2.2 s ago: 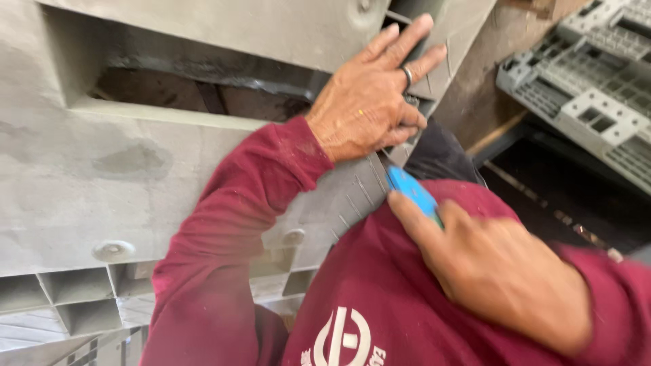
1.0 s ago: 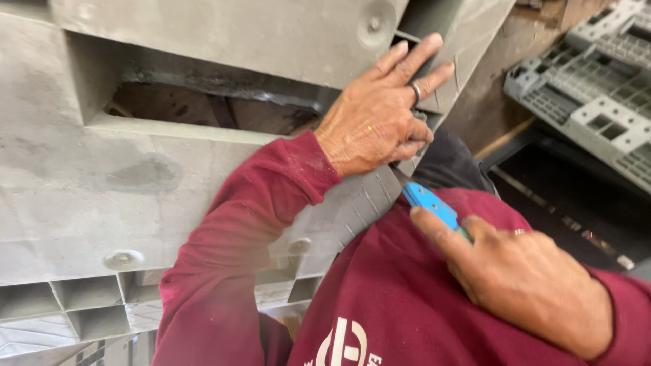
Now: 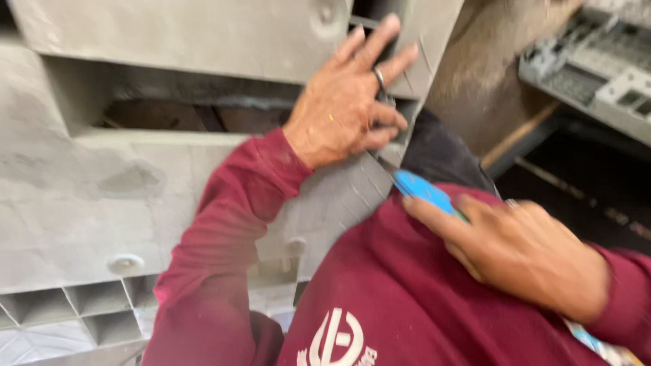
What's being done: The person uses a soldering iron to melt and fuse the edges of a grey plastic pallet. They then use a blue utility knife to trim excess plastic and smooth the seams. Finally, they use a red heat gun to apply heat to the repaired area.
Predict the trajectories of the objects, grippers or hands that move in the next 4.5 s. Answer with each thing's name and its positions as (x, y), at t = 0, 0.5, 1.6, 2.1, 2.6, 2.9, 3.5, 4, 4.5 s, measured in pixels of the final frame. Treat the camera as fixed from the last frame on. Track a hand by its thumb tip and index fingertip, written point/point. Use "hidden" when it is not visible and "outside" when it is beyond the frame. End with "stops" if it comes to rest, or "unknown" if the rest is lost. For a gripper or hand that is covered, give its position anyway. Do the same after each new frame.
blue knife with green handle: (423, 191) (418, 186) (446, 167) (458, 172) (457, 177) (459, 168) (455, 163) (463, 168) (483, 173)
left hand: (384, 137)/(394, 126) (401, 134)/(407, 87) (375, 133)/(361, 140) (381, 127)/(358, 135) (397, 126)/(365, 137) (384, 133)/(360, 145) (384, 124)/(354, 148) (378, 129)/(352, 145) (397, 124)/(357, 144)
right hand: (446, 229)/(398, 188) (454, 231)/(428, 194) (480, 195)/(443, 168) (493, 197)/(456, 173) (493, 204)/(462, 182) (493, 198)/(463, 171) (491, 192)/(454, 167) (503, 199)/(469, 175) (524, 197)/(496, 168)

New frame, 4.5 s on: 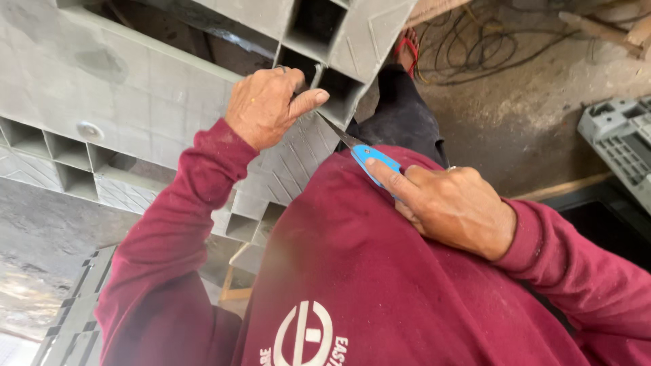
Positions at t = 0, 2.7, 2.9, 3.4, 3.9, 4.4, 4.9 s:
blue knife with green handle: (374, 163) (323, 34) outside stops
left hand: (323, 94)/(287, 101) (316, 107)/(294, 96) (309, 103)/(297, 98) (308, 100)/(294, 96) unknown
right hand: (401, 198)/(374, 157) (334, 98)/(319, 78) (319, 116)/(309, 106) (296, 91)/(311, 89) (323, 82)/(315, 84) (326, 99)/(301, 96) (319, 124)/(302, 120)

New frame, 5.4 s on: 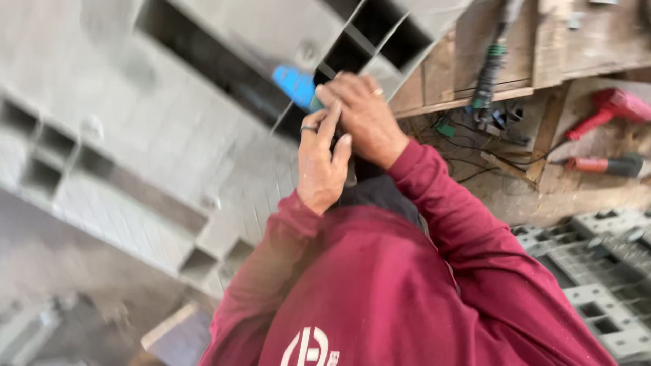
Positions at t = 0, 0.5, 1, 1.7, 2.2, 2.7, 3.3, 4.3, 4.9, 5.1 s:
green-handled soldering iron: (496, 51) (496, 51) (504, 42) (453, 170) (355, 236) (333, 229) (332, 227) (330, 226) (336, 226) (337, 228)
left hand: (346, 136)/(336, 101) (465, 62)/(462, 18) outside (305, 109)/(302, 102) (316, 138)/(314, 131) (318, 135)/(313, 133) (317, 136)/(313, 132) (319, 135)/(315, 131) (317, 130)/(310, 133) (315, 131)/(309, 134)
right hand: (333, 121)/(321, 89) (434, 35)/outside (504, 57)/(531, 44) (446, 179)/(444, 168) (363, 257)/(364, 232) (347, 250)/(334, 237) (347, 245)/(329, 241) (342, 243)/(332, 254) (349, 243)/(340, 254) (350, 244)/(343, 256)

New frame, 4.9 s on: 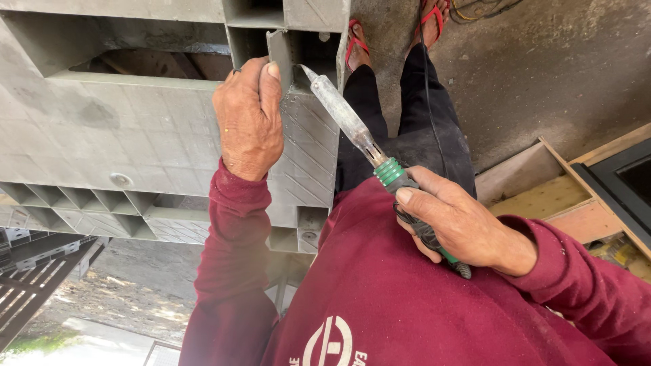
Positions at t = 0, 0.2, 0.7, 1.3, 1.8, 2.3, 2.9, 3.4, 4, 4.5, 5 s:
green-handled soldering iron: (384, 168) (386, 170) (393, 161) (407, 137) (405, 134) (403, 136) (412, 138) (404, 146) (398, 149) (399, 144) (401, 138)
left hand: (275, 63)/(276, 69) (274, 64)/(277, 70) (272, 64)/(275, 72) (269, 68)/(273, 78) (270, 67)/(274, 75) (271, 66)/(276, 74) (273, 68)/(277, 75) stops
right hand: (405, 193)/(401, 208) (407, 195)/(405, 210) (415, 184)/(416, 198) (428, 159)/(416, 166) (428, 156)/(415, 165) (425, 157)/(411, 168) (435, 159)/(419, 170) (426, 168)/(415, 175) (419, 171)/(409, 179) (421, 168)/(412, 175) (423, 160)/(421, 170)

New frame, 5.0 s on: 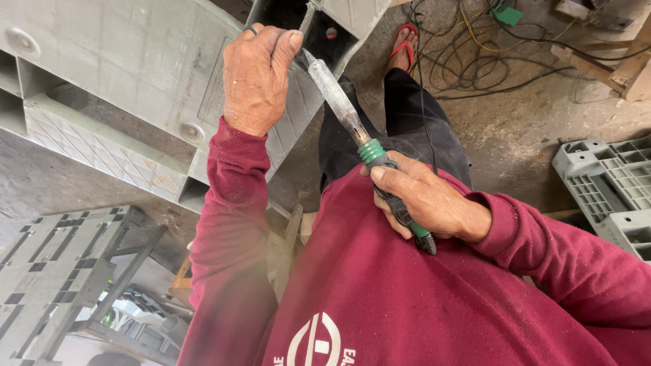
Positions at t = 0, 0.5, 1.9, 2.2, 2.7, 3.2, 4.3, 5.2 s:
green-handled soldering iron: (368, 146) (371, 144) (378, 140) stops
left hand: (299, 30)/(290, 43) (301, 31)/(292, 41) (300, 32)/(291, 43) (301, 30)/(290, 39) (296, 31)/(283, 44) (299, 32)/(292, 37) (295, 32)/(294, 30) (302, 31)/(293, 37)
right hand: (379, 170)/(369, 178) (384, 166)/(368, 174) (395, 160)/(377, 173) (399, 159)/(380, 173) (388, 188)/(376, 174) (400, 185)/(382, 170) stops

